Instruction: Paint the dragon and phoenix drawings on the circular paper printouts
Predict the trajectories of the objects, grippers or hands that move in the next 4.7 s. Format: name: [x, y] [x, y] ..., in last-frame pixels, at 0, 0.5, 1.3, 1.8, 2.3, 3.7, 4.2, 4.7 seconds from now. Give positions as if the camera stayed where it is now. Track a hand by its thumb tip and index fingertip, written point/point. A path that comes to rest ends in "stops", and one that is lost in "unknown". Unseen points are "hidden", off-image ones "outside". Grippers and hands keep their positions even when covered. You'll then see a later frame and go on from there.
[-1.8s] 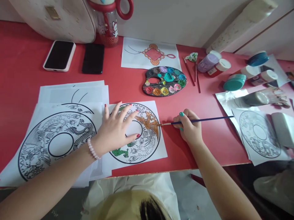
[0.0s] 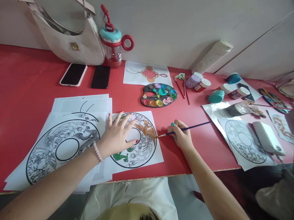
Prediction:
blue paintbrush: [183, 130] [187, 139] stops
right hand: [171, 123]/[178, 131] [175, 129]/[179, 138] [175, 129]/[181, 140] [175, 130]/[181, 140] [175, 131]/[181, 141] stops

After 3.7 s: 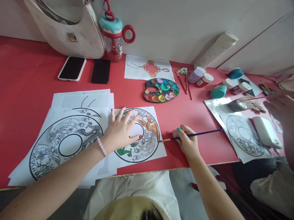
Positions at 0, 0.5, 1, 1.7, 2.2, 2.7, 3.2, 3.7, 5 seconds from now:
blue paintbrush: [191, 135] [190, 134] [191, 135] [192, 133] [191, 135] [188, 135] [187, 142] [185, 142] [176, 158]
printout with green dragon and orange phoenix: [136, 133] [136, 133] [136, 133] [136, 133] [136, 133] [136, 134] [138, 134] [138, 134] [142, 139]
left hand: [139, 134]/[139, 116] [139, 134]/[138, 116] [139, 134]/[138, 116] [138, 134]/[139, 116] [137, 133]/[139, 116] [136, 128]/[137, 113] [133, 124]/[136, 112] [129, 119]/[135, 111] [128, 119]/[130, 109]
right hand: [177, 128]/[185, 138] [178, 127]/[185, 137] [177, 127]/[184, 137] [180, 124]/[183, 134] [176, 126]/[179, 135] [177, 126]/[175, 131] [174, 130]/[172, 135] [173, 130]/[172, 132] [173, 149]/[169, 141]

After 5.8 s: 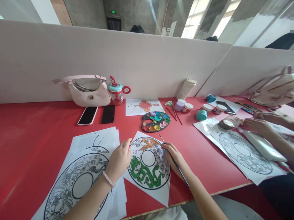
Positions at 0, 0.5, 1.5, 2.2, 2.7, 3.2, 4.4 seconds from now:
blue paintbrush: [175, 162] [174, 154] [168, 152] stops
right hand: [167, 151]/[160, 148] [157, 143]/[159, 148] [153, 145]/[160, 151] [153, 145]/[160, 151] [154, 146]/[161, 152] [154, 146]/[161, 152] [152, 144]/[159, 152]

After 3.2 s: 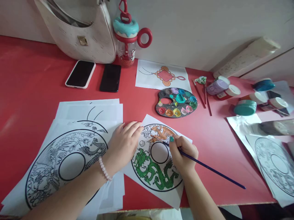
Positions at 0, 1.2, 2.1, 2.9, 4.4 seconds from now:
blue paintbrush: [198, 161] [196, 163] [196, 162] [190, 160] [187, 162]
right hand: [170, 140]/[182, 153] [170, 138]/[180, 153] [171, 140]/[181, 154] [167, 139]/[175, 152] [164, 140]/[174, 153]

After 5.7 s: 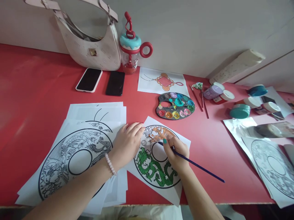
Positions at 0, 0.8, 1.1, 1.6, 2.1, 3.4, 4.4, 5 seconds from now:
blue paintbrush: [187, 159] [186, 159] [186, 159] [187, 160] [184, 160] [184, 162] [182, 161] [181, 161]

